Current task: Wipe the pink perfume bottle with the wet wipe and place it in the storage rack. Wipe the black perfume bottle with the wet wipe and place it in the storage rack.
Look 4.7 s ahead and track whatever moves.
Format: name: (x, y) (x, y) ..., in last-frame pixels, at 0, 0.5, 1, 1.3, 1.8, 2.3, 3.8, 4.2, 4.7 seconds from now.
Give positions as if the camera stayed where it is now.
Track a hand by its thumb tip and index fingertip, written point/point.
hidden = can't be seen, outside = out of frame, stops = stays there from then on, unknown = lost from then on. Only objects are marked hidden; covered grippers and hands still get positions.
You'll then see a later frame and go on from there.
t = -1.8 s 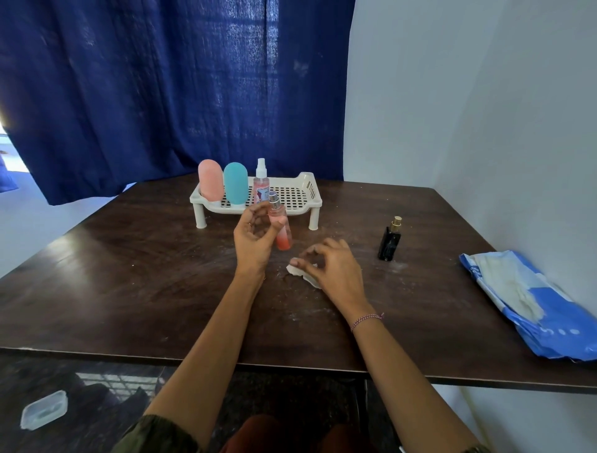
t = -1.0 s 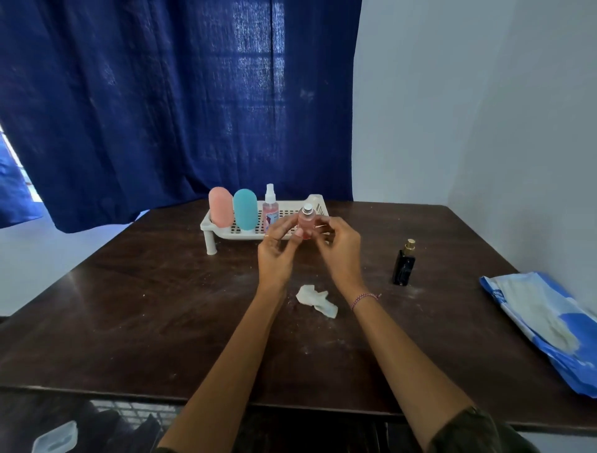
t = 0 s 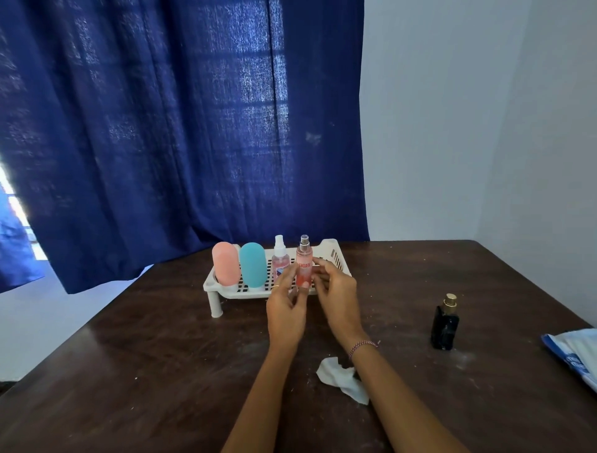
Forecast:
black perfume bottle with gold sprayer: (445, 324) (445, 324) (445, 324) (445, 324) (445, 324) (445, 324) (374, 314) (315, 331) (309, 340)
left hand: (307, 282)/(294, 261) (311, 284)/(296, 262) (310, 286)/(296, 263) (299, 281)/(286, 261) (346, 292)/(340, 280) (440, 313)/(438, 319) (367, 301)/(360, 290) (308, 319)/(305, 305) (306, 317)/(304, 310)
right hand: (312, 275)/(315, 258) (310, 282)/(310, 262) (315, 279)/(317, 260) (314, 274)/(315, 258) (360, 290)/(358, 298) (451, 305)/(460, 308) (374, 312)/(376, 302) (319, 326)/(319, 317) (319, 329)/(322, 316)

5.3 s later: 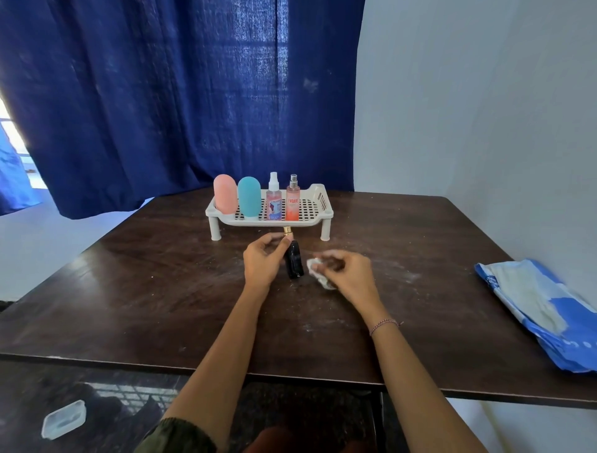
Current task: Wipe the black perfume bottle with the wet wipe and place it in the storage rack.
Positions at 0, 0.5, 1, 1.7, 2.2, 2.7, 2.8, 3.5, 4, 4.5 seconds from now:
crumpled white wet wipe: (319, 273) (314, 254) (309, 256) (301, 253) (305, 262) (301, 268) (301, 282) (308, 278) (306, 270) (307, 280)
left hand: (288, 237)/(286, 234) (294, 242)/(293, 238) (295, 241)/(295, 240) (297, 242)/(297, 240) (295, 241)/(295, 240) (296, 241)/(296, 240) (296, 241)/(296, 240) (300, 242)/(299, 240) stops
right hand: (313, 265)/(315, 253) (311, 259)/(313, 246) (311, 261)/(308, 244) (302, 258)/(296, 246) (306, 266)/(301, 258) (302, 273)/(297, 266) (301, 285)/(297, 279) (311, 282)/(307, 275) (308, 278)/(303, 270) (308, 283)/(305, 275)

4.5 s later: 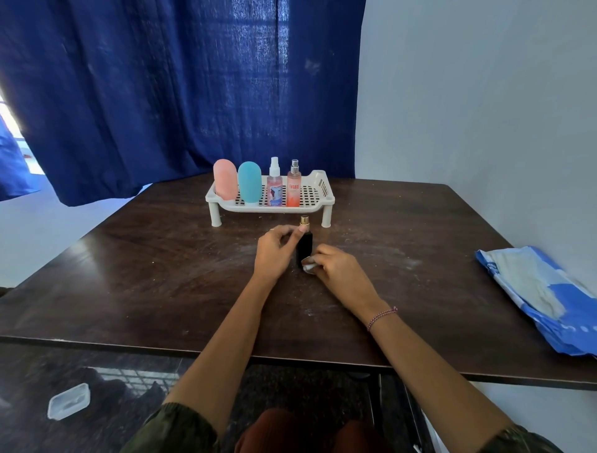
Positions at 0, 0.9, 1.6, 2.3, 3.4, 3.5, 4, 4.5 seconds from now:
crumpled white wet wipe: (309, 266) (326, 245) (327, 242) (316, 247) (298, 268) (302, 264) (324, 244) (317, 245)
left hand: (302, 227)/(304, 228) (310, 233)/(307, 226) (303, 232)/(300, 223) (302, 231)/(313, 229) (295, 233)/(308, 232) (296, 234)/(309, 232) (309, 238)/(322, 240) (307, 233)/(308, 239)
right hand: (310, 269)/(306, 261) (325, 246)/(326, 236) (325, 243)/(327, 227) (320, 249)/(315, 235) (302, 269)/(298, 264) (307, 266)/(302, 259) (328, 242)/(321, 228) (322, 248)/(317, 238)

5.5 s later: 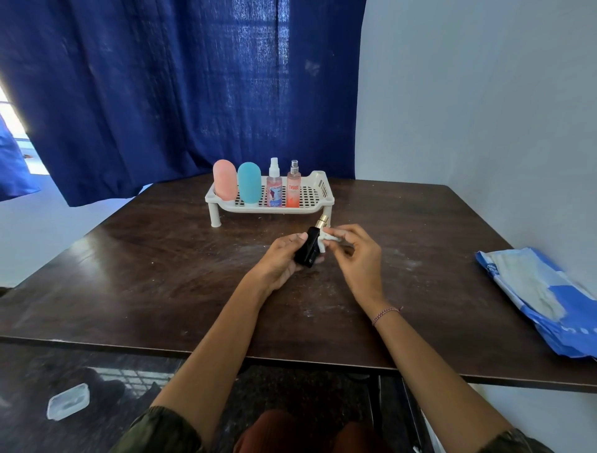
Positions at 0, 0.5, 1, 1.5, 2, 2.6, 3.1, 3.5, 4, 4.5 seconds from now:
black perfume bottle with gold sprayer: (311, 243) (308, 239) (299, 235) (308, 244) (309, 248) (311, 250) (307, 244) (303, 239) (308, 248) (306, 246)
crumpled white wet wipe: (326, 239) (298, 264) (301, 259) (322, 244) (324, 242) (333, 234) (324, 239) (297, 264) (318, 245) (318, 244)
left hand: (307, 236)/(319, 241) (301, 233)/(314, 241) (290, 229)/(306, 232) (302, 236)/(308, 239) (304, 236)/(307, 242) (313, 236)/(316, 243) (303, 230)/(319, 241) (297, 227)/(313, 240) (307, 232)/(320, 244) (304, 231)/(318, 243)
right hand: (328, 241)/(327, 227) (303, 262)/(297, 252) (306, 265)/(298, 252) (322, 247)/(319, 233) (327, 243)/(324, 230) (334, 235)/(337, 222) (328, 240)/(326, 223) (305, 265)/(298, 255) (323, 246)/(318, 232) (326, 244)/(322, 230)

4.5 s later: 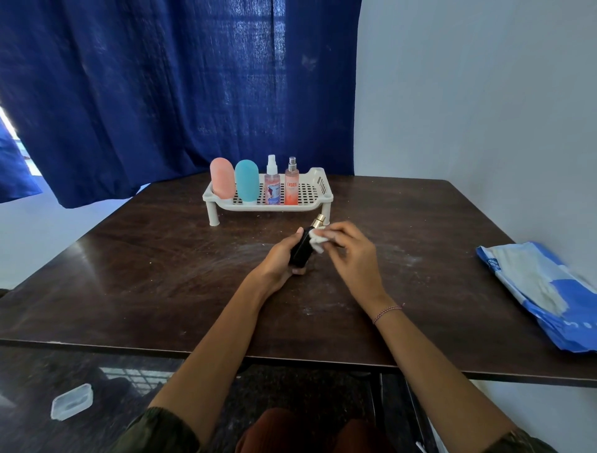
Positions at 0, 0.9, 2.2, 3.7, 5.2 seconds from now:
black perfume bottle with gold sprayer: (305, 244) (302, 244) (297, 230) (308, 251) (312, 235)
crumpled white wet wipe: (317, 241) (306, 250) (324, 236) (319, 246) (314, 246)
left hand: (302, 228)/(317, 241) (298, 223)/(313, 246) (289, 217)/(306, 224) (309, 234)/(309, 243) (304, 226)/(317, 240)
right hand: (324, 242)/(320, 227) (310, 253)/(304, 238) (324, 240)/(323, 225) (323, 243)/(318, 237) (316, 250)/(312, 236)

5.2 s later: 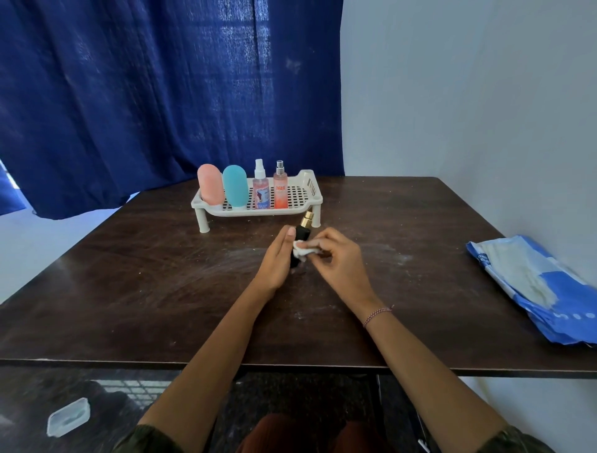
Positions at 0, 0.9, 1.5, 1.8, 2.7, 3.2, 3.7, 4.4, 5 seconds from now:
black perfume bottle with gold sprayer: (301, 238) (289, 242) (291, 240) (297, 260) (288, 232) (275, 228) (278, 229) (290, 214) (302, 182)
crumpled white wet wipe: (303, 249) (295, 253) (289, 263) (310, 240) (313, 235) (309, 241) (304, 255) (303, 262) (303, 262)
left hand: (293, 229)/(307, 243) (288, 219)/(307, 238) (284, 226)/(304, 239) (300, 228)/(317, 252) (275, 219)/(297, 226) (270, 217)/(269, 212) (286, 224)/(274, 218) (298, 216)/(283, 210) (293, 195)/(292, 185)
right hand: (306, 253)/(301, 240) (301, 253)/(298, 242) (292, 262)/(289, 251) (311, 240)/(314, 233) (316, 240)/(317, 230) (311, 245)/(308, 234) (297, 269)/(316, 251) (295, 222)/(300, 209) (302, 186)/(309, 173)

